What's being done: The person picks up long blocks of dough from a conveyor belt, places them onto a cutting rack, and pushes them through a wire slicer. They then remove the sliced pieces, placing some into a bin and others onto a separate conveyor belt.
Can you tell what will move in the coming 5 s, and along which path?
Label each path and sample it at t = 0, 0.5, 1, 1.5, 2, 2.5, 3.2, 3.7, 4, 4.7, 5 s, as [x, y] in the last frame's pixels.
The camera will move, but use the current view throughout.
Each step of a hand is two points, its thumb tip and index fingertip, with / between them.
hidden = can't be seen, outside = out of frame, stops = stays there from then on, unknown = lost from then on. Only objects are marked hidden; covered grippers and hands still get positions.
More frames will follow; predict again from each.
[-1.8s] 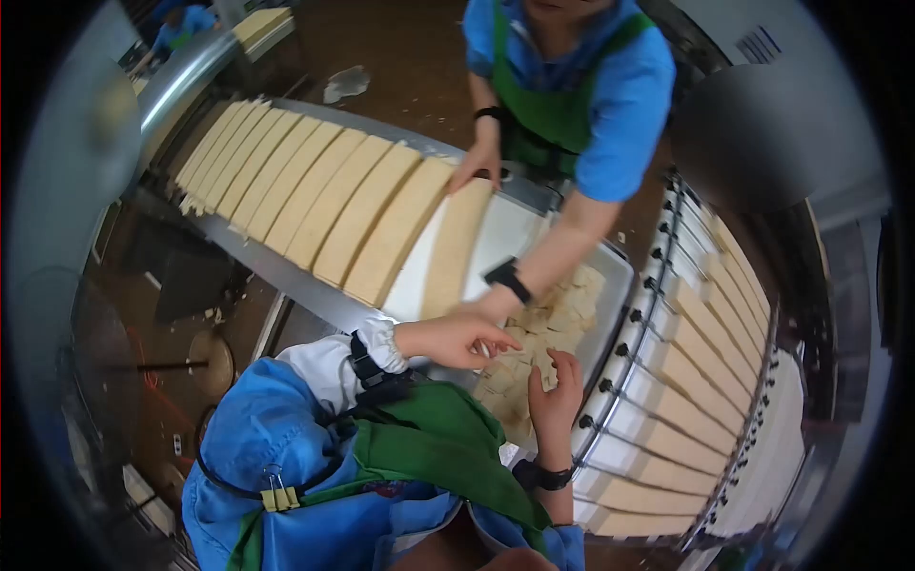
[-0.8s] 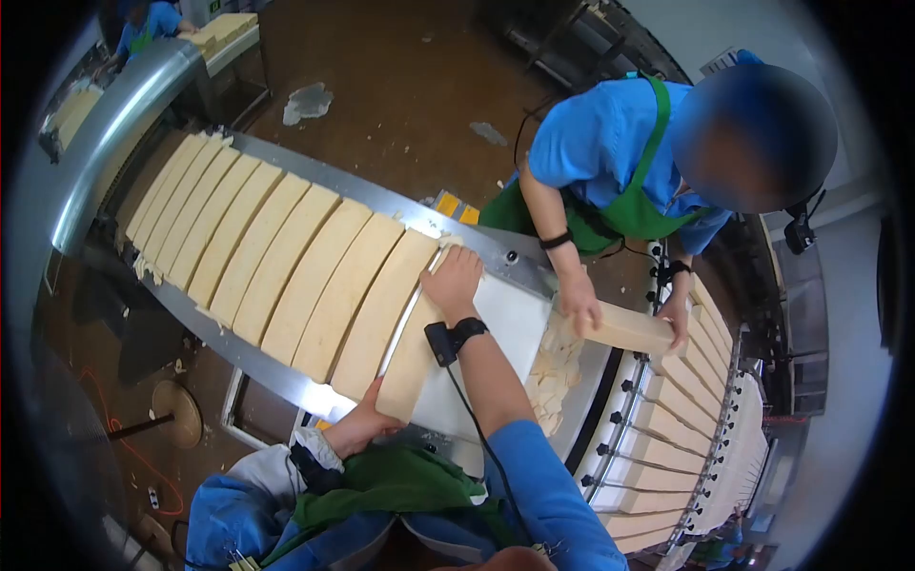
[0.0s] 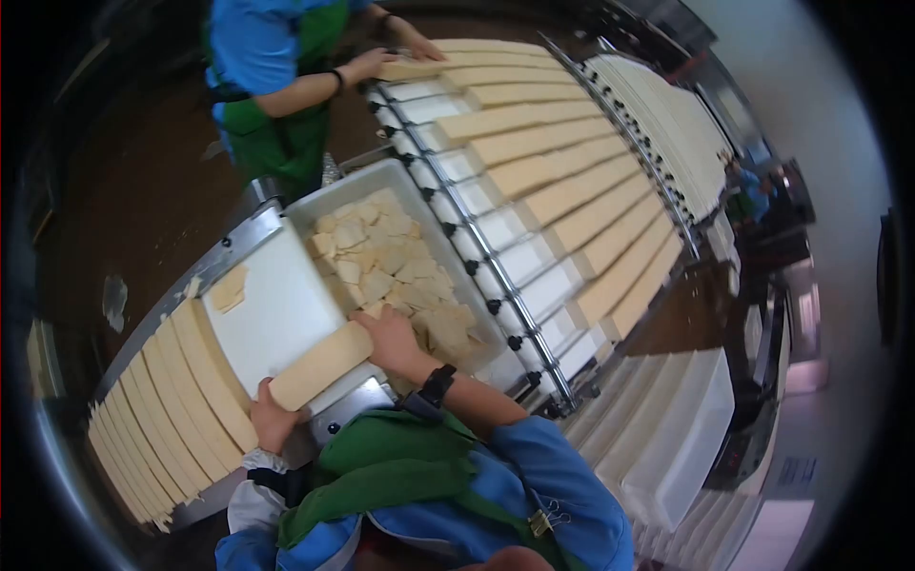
long dough block: [322, 365] [515, 319] [539, 304] [529, 303] [575, 250] [575, 250] [575, 250] [575, 250] [575, 250] hidden hidden
long dough block: [193, 387] [193, 387] [193, 387] [193, 387] [193, 387] [193, 387] [193, 387] [243, 373] [242, 373] [284, 352] [306, 363]
short stack of dough slices: hidden hidden hidden [548, 318] [575, 266] [569, 245] [513, 249] hidden hidden hidden hidden
dough end slices: hidden hidden [520, 316] [491, 330] [519, 293] hidden hidden hidden hidden hidden hidden
left hand: [302, 410]/[273, 379] [503, 375]/[484, 330] [540, 333]/[514, 300] [507, 331]/[488, 304] [513, 302]/[507, 262] [433, 314]/[411, 281] [292, 437]/[261, 436] [279, 445]/[249, 428] [275, 450]/[249, 426] [289, 424]/[252, 397] [297, 414]/[264, 388]
right hand: [372, 342]/[357, 313] [567, 302]/[562, 269] [567, 284]/[583, 266] [536, 322]/[556, 302] [542, 284]/[568, 232] [520, 255]/[558, 225] [401, 283]/[401, 235] [194, 350]/[185, 316] [196, 341]/[191, 312] [262, 308]/[293, 267] [339, 342]/[320, 305]

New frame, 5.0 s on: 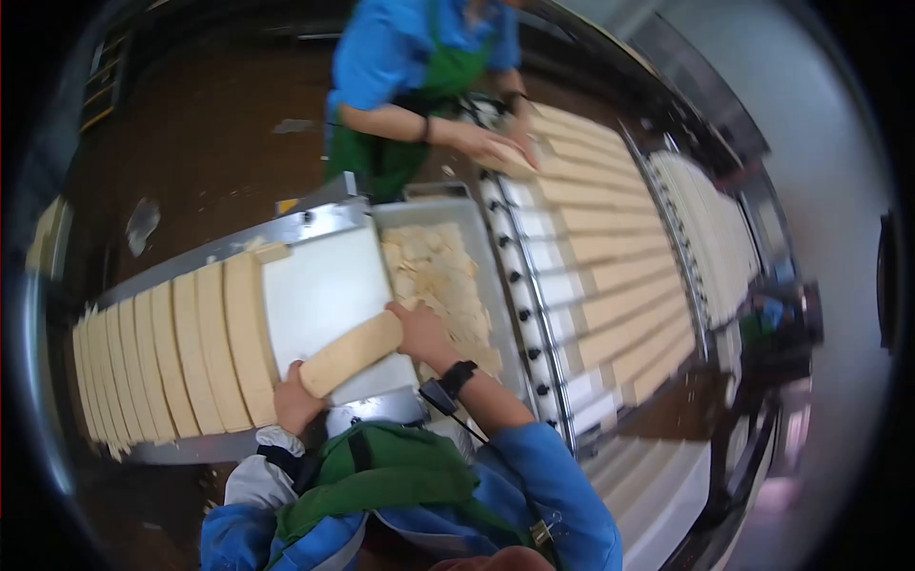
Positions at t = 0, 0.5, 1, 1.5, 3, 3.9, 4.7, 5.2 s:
long dough block: [352, 354] [574, 407] [598, 438] [614, 424] [638, 383] stops
long dough block: [219, 347] [219, 347] [219, 347] [219, 347] [219, 347] [271, 339] [307, 332] [359, 349]
left hand: [326, 398]/[302, 364] [533, 447]/[528, 405] [602, 472]/[590, 449] [595, 447]/[580, 419] [479, 366]/[469, 330] [301, 417]/[270, 394] [316, 405]/[272, 372] [327, 391]/[309, 359]
right hand: [396, 344]/[389, 305] [610, 408]/[619, 378] [615, 424]/[611, 398] [607, 439]/[613, 433] [593, 379]/[631, 363] [250, 299]/[245, 266] [296, 266]/[315, 243] [408, 332]/[399, 300]

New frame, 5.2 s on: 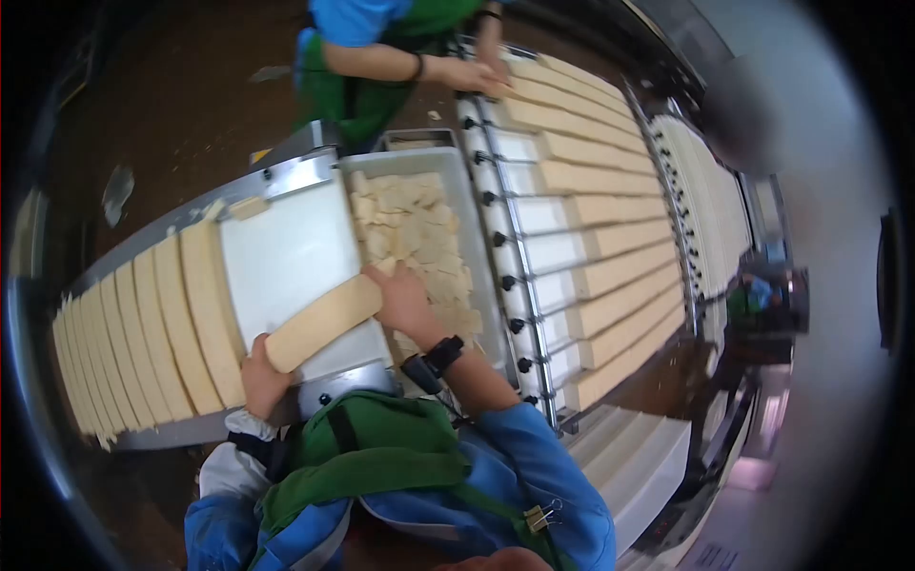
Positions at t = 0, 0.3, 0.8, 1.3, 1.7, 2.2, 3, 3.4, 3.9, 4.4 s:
long dough block: [323, 323] [472, 284] [549, 253] [554, 252] [577, 245] stops
long dough block: [182, 327] [182, 327] [182, 327] [182, 327] [182, 327] [182, 327] [182, 327] [236, 321] [229, 321] [286, 311]
short stack of dough slices: hidden hidden hidden [573, 259] [582, 267] [591, 289] [577, 338] hidden hidden hidden
dough end slices: hidden hidden [533, 253] [506, 259] [521, 268] [439, 301] hidden hidden hidden hidden
left hand: [292, 371]/[271, 336] [409, 328]/[398, 283] [547, 277]/[533, 225] [509, 266]/[496, 234] [514, 278]/[508, 233] [442, 313]/[428, 282] [270, 401]/[239, 395] [259, 401]/[229, 379] [257, 397]/[238, 371] [282, 388]/[250, 345]
right hand: [376, 304]/[365, 269] [523, 277]/[525, 243] [573, 243]/[597, 232] [543, 267]/[557, 256] [548, 275]/[574, 244] [556, 291]/[595, 270] [361, 326]/[349, 285] [195, 284]/[190, 242] [189, 261]/[191, 231] [303, 271]/[327, 223]

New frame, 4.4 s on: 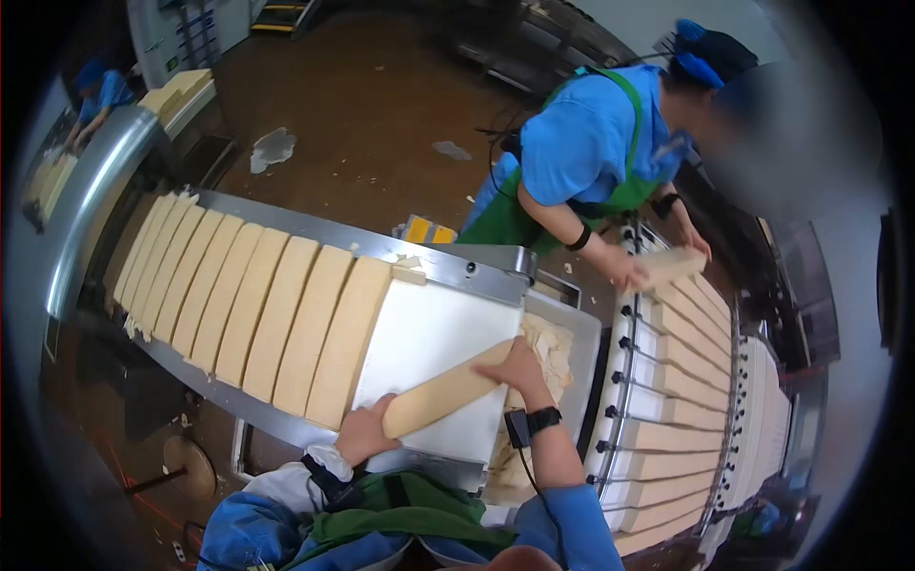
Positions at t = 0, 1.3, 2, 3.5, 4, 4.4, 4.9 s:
long dough block: [448, 390] [669, 409] [678, 415] stops
long dough block: [310, 330] [310, 330] [310, 330] [310, 330] [372, 355] [374, 352] [438, 386]
left hand: [401, 443]/[393, 394] [642, 398]/[631, 370] [621, 402]/[625, 383] [447, 445]/[441, 432] [358, 439]/[337, 405] [360, 436]/[346, 400] [395, 444]/[381, 395]
right hand: [478, 368]/[509, 340] [664, 412]/[672, 410] [645, 418]/[668, 401] [611, 462]/[627, 451] [384, 321]/[395, 286] [372, 298]/[388, 274] [469, 336]/[508, 321]

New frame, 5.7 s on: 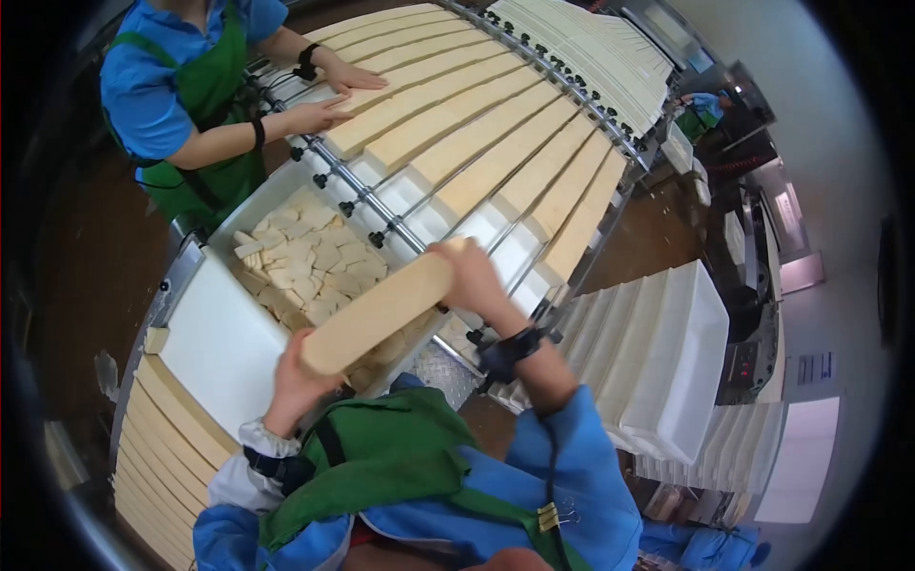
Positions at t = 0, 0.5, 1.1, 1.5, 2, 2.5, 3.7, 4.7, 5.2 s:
long dough block: [379, 313] [496, 295] [509, 278] [504, 279] [520, 253] stops
long dough block: [160, 437] [160, 437] [160, 437] [160, 437] [160, 437] [160, 437] [160, 437] [218, 380] [260, 378]
short stack of dough slices: hidden hidden [488, 302] [482, 301] [537, 292] [544, 280] hidden hidden hidden
dough end slices: hidden hidden [470, 318] [446, 322] [419, 322] hidden hidden hidden hidden
left hand: [340, 375]/[316, 332] [478, 348]/[465, 319] [483, 314]/[460, 292] [453, 330]/[446, 297] [407, 329]/[411, 278] [348, 322]/[335, 280] [255, 458]/[228, 451] [247, 441]/[215, 422] [256, 424]/[228, 409]
right hand: [438, 289]/[429, 252] [533, 268]/[508, 237] [509, 295]/[516, 283] [482, 315]/[501, 274] [538, 317]/[558, 264] [525, 296]/[556, 256] [216, 366]/[192, 348] [179, 333]/[180, 296] [275, 342]/[262, 318]

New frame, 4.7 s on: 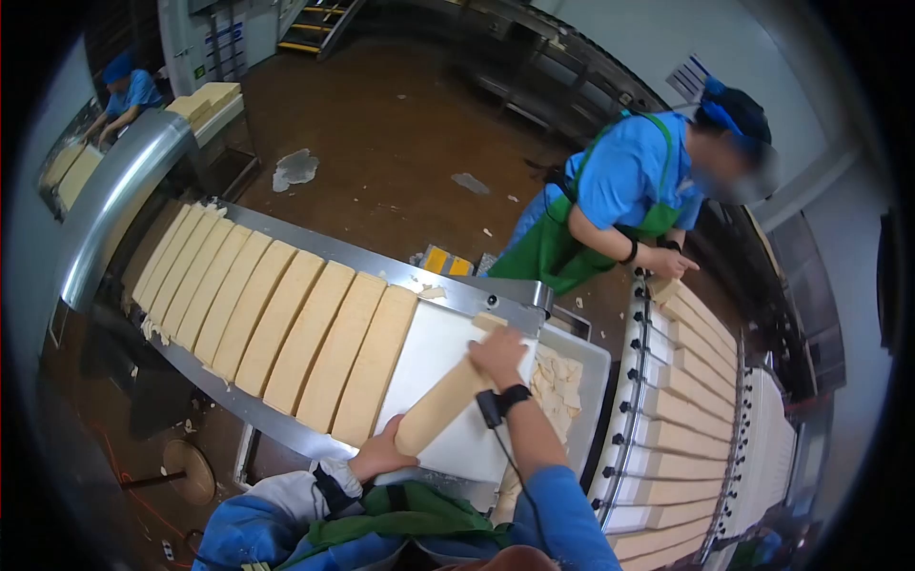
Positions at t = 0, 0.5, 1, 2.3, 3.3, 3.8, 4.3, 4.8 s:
long dough block: [443, 400] [463, 440] [585, 518] [611, 511] [658, 497] stops
long dough block: [339, 353] [339, 353] [339, 353] [339, 353] [339, 353] [339, 353] [400, 380] [455, 403]
left hand: [418, 463]/[406, 414] [428, 457]/[428, 425] [584, 545]/[594, 513] [607, 527]/[618, 512] [499, 468]/[499, 447] [396, 452]/[367, 421] [387, 450]/[370, 419] [411, 454]/[402, 411]
right hand: [471, 345]/[501, 332] [518, 452]/[531, 432] [634, 541]/[653, 516] [619, 532]/[650, 519] [635, 487]/[666, 486] [453, 374]/[463, 347] [406, 324]/[421, 302] [486, 362]/[518, 352]

